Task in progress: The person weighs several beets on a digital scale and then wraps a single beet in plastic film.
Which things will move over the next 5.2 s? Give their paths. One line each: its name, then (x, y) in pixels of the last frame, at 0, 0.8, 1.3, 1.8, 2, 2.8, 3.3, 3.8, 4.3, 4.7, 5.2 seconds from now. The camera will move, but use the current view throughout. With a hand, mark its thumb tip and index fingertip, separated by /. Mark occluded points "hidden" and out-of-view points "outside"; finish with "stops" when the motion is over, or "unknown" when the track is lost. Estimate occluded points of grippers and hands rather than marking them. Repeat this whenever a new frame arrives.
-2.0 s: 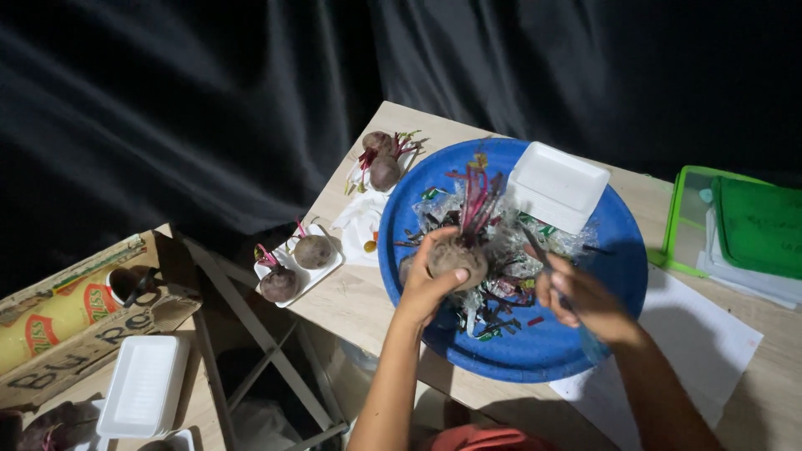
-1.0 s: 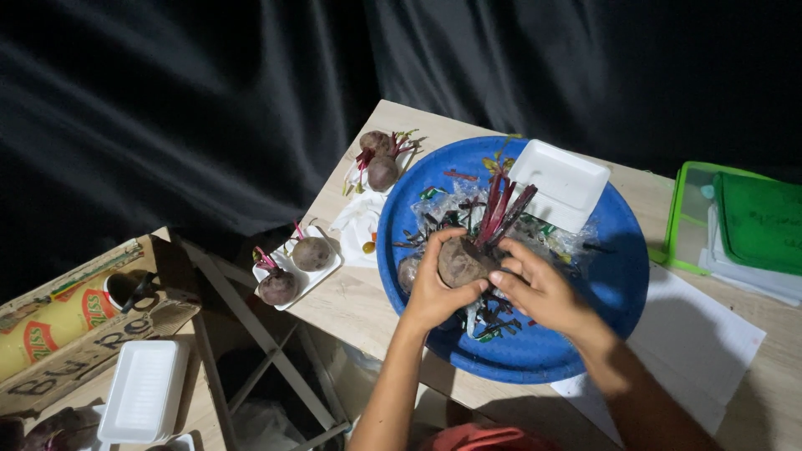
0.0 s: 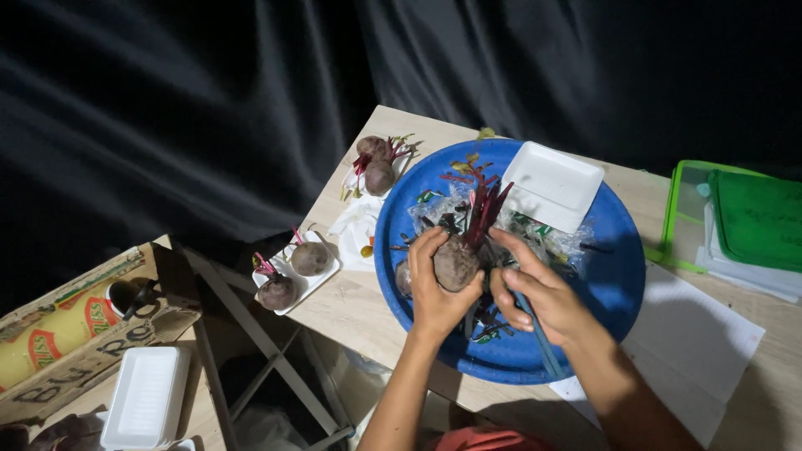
beet with long red stems: (456, 264) (453, 265) (463, 269) (467, 271) (461, 270) (466, 272) (468, 273) (464, 276) (456, 268) (457, 270) (470, 274)
blue-handled knife: (526, 308) (533, 299) (537, 295) (538, 292) (539, 290) (542, 305) (545, 295) (551, 321) (538, 311) (534, 297) (528, 314)
left hand: (481, 271)/(447, 234) (435, 252)/(457, 247) (435, 251)/(480, 257) (440, 253)/(471, 251) (428, 247)/(475, 255) (438, 261)/(457, 239) (440, 260)/(458, 245) (474, 263)/(462, 247) (479, 267)/(465, 245) (485, 272)/(471, 249) (481, 265)/(469, 246)
right hand: (507, 274)/(491, 231) (510, 270)/(502, 236) (500, 274)/(490, 240) (498, 271)/(487, 244) (506, 273)/(493, 242) (515, 277)/(507, 236) (506, 266)/(487, 245) (522, 288)/(512, 254) (508, 271)/(494, 243) (504, 257)/(495, 249) (517, 263)/(499, 232)

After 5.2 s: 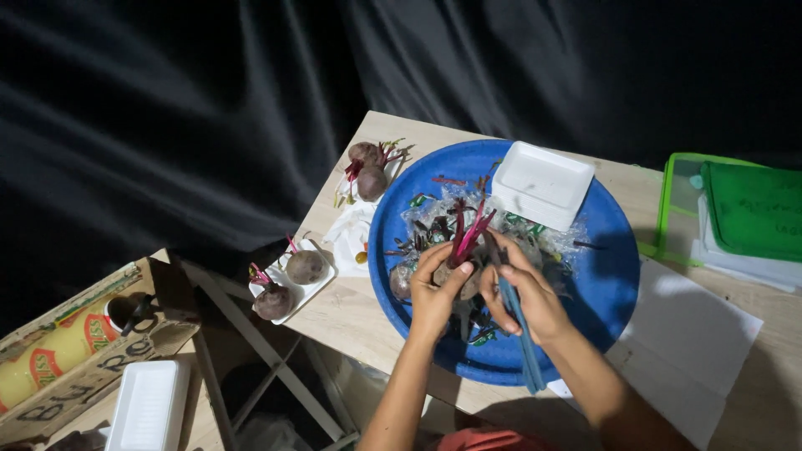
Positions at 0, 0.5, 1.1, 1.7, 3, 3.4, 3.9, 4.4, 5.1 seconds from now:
beet with long red stems: (459, 276) (465, 275) (471, 280) (446, 263) (415, 235) (403, 215) (406, 230) stops
blue-handled knife: (516, 313) (521, 316) (516, 310) (527, 315) (524, 317) (515, 334) (491, 308) (486, 327) (486, 327)
beet with dark stems and yellow leaves: (401, 282) (401, 282) (401, 282) (401, 282) (401, 282) (405, 280) (408, 278) (412, 271) (435, 279)
clear plastic film wrapper: (401, 282) (401, 282) (401, 282) (401, 282) hidden hidden hidden (418, 272) (440, 280)
left hand: (471, 266)/(458, 247) (479, 269)/(464, 247) (484, 269)/(467, 252) (478, 270)/(466, 248) (443, 240)/(432, 224) (419, 220)/(408, 208) (429, 287)/(397, 253) (437, 290)/(397, 244) (401, 262)/(452, 264)
right hand: (504, 263)/(485, 232) (498, 258)/(488, 236) (516, 257)/(518, 241) (501, 265)/(495, 229) (497, 267)/(496, 259) (492, 292)/(495, 288) (477, 292)/(483, 278) (456, 284)/(460, 261) (487, 264)/(484, 256)

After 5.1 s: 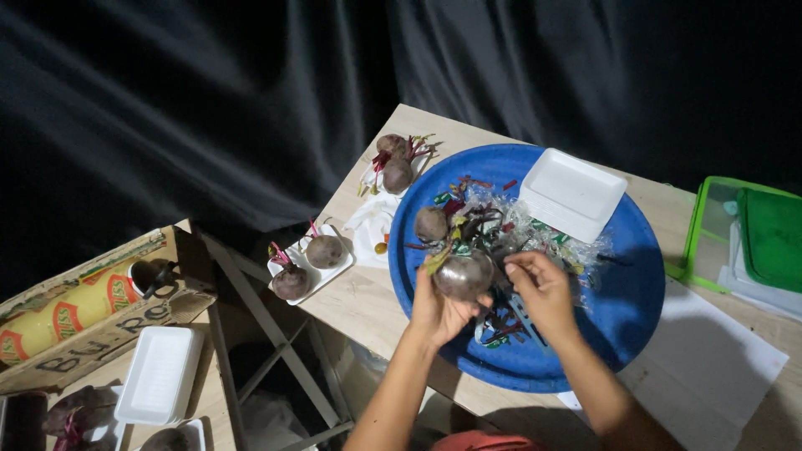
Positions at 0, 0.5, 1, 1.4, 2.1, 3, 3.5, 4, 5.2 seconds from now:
beet with dark stems and yellow leaves: (464, 273) (477, 284) (477, 275) (483, 280) (474, 281) (483, 296) (487, 301) (489, 304) (438, 274)
green tape strip: hidden (481, 259) (489, 261) (498, 261) (487, 257) (485, 265) (489, 270) (492, 274) (479, 267)
clear plastic film wrapper: (464, 276) (477, 287) (476, 278) (482, 282) (474, 281) (482, 297) (486, 302) (487, 306) (439, 276)
left hand: (425, 255)/(475, 262) (438, 264)/(486, 269) (479, 286)/(460, 249) (519, 300)/(462, 259) (494, 287)/(454, 254) (442, 277)/(496, 289) (449, 269)/(502, 291) (450, 280)/(499, 289) (416, 247)/(443, 264)
right hand: (510, 266)/(508, 257) (501, 264)/(495, 253) (504, 270)/(509, 260) (513, 268)/(518, 263) (506, 261)/(509, 255) (511, 271)/(506, 261) (511, 275)/(513, 263) (513, 271)/(514, 266) (523, 298)/(517, 292)

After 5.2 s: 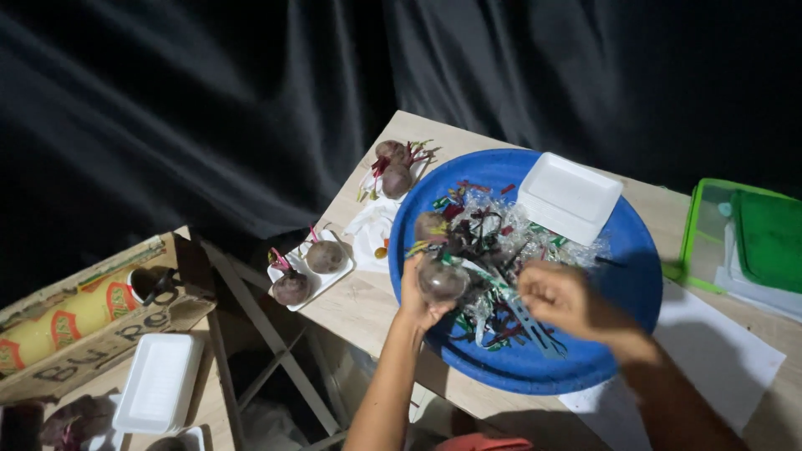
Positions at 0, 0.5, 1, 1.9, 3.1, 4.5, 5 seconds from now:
beet with dark stems and yellow leaves: (442, 278) (475, 284) (459, 268) (484, 273) (504, 310) (489, 284) (496, 290)
green tape strip: (482, 272) (573, 233) hidden hidden hidden hidden hidden
clear plastic film wrapper: (442, 281) (476, 283) (461, 269) (486, 276) (505, 308) (503, 289) (524, 291)
left hand: (420, 252)/(446, 269) (462, 258)/(475, 273) (435, 250)/(458, 255) (472, 262)/(471, 249) (469, 263)/(527, 289) (467, 263)/(497, 279) (444, 264)/(494, 271)
right hand: (527, 303)/(520, 296) (592, 257)/(590, 236) (557, 252)/(558, 249) (498, 270)/(496, 265) (529, 247)/(527, 251) (526, 290)/(528, 290) (529, 279)/(522, 260)

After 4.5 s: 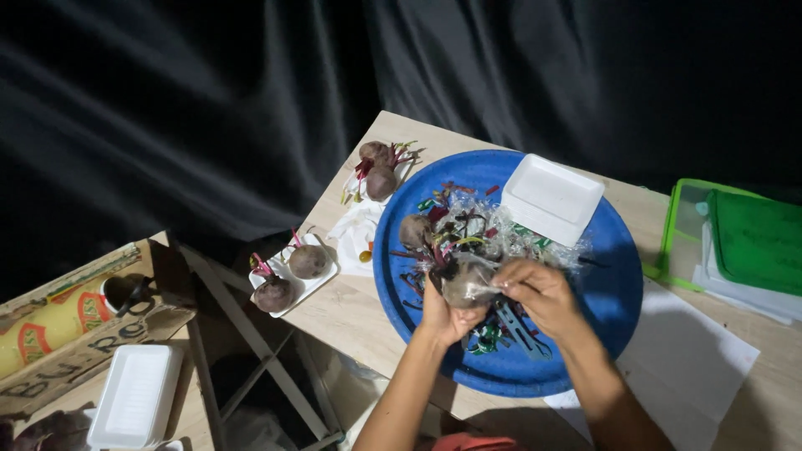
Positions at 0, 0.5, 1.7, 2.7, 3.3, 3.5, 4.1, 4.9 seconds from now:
beet with dark stems and yellow leaves: (467, 282) (476, 288) (444, 286) (452, 290) (456, 292) (456, 292) (460, 296) (454, 301)
clear plastic film wrapper: (481, 287) (502, 288) (522, 264) hidden hidden hidden hidden hidden
left hand: (445, 262)/(475, 277) (423, 264)/(473, 268) (415, 285)/(441, 272) (440, 287)/(450, 277) (463, 303)/(450, 263) (461, 304)/(450, 264) (461, 303)/(456, 270) (433, 278)/(465, 298)
right hand: (503, 287)/(506, 287) (505, 277)/(499, 258) (513, 275)/(534, 267) (506, 297)/(496, 272) (489, 308)/(483, 262) (488, 308)/(483, 263) (484, 301)/(483, 262) (489, 308)/(477, 268)

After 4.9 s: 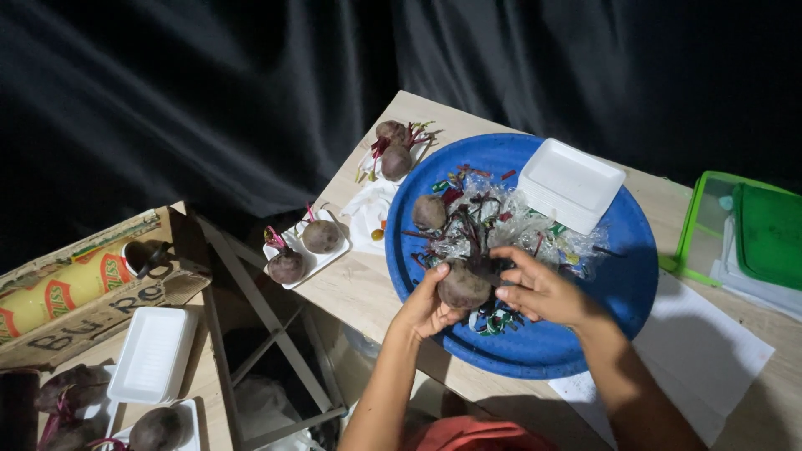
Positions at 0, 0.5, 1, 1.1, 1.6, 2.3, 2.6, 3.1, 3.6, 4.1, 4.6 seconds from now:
beet with dark stems and yellow leaves: (465, 284) (467, 285) (464, 275) (466, 275) (471, 276) (459, 260) (454, 256) (466, 271) (470, 275) (465, 278) (455, 266)
left hand: (445, 260)/(475, 282) (445, 249)/(489, 275) (444, 249)/(467, 258) (457, 260)/(465, 252) (467, 260)/(461, 249) (465, 258)/(448, 234) (425, 237)/(458, 249) (456, 253)/(463, 248) (465, 257)/(468, 250) (440, 245)/(487, 277) (430, 239)/(469, 260)
right hand: (500, 292)/(490, 252) (510, 289)/(499, 257) (509, 292)/(492, 253) (509, 289)/(492, 250) (503, 285)/(493, 248) (512, 274)/(504, 240) (512, 282)/(495, 254) (500, 283)/(490, 241) (494, 279)/(491, 242) (502, 280)/(488, 250) (511, 285)/(491, 260)

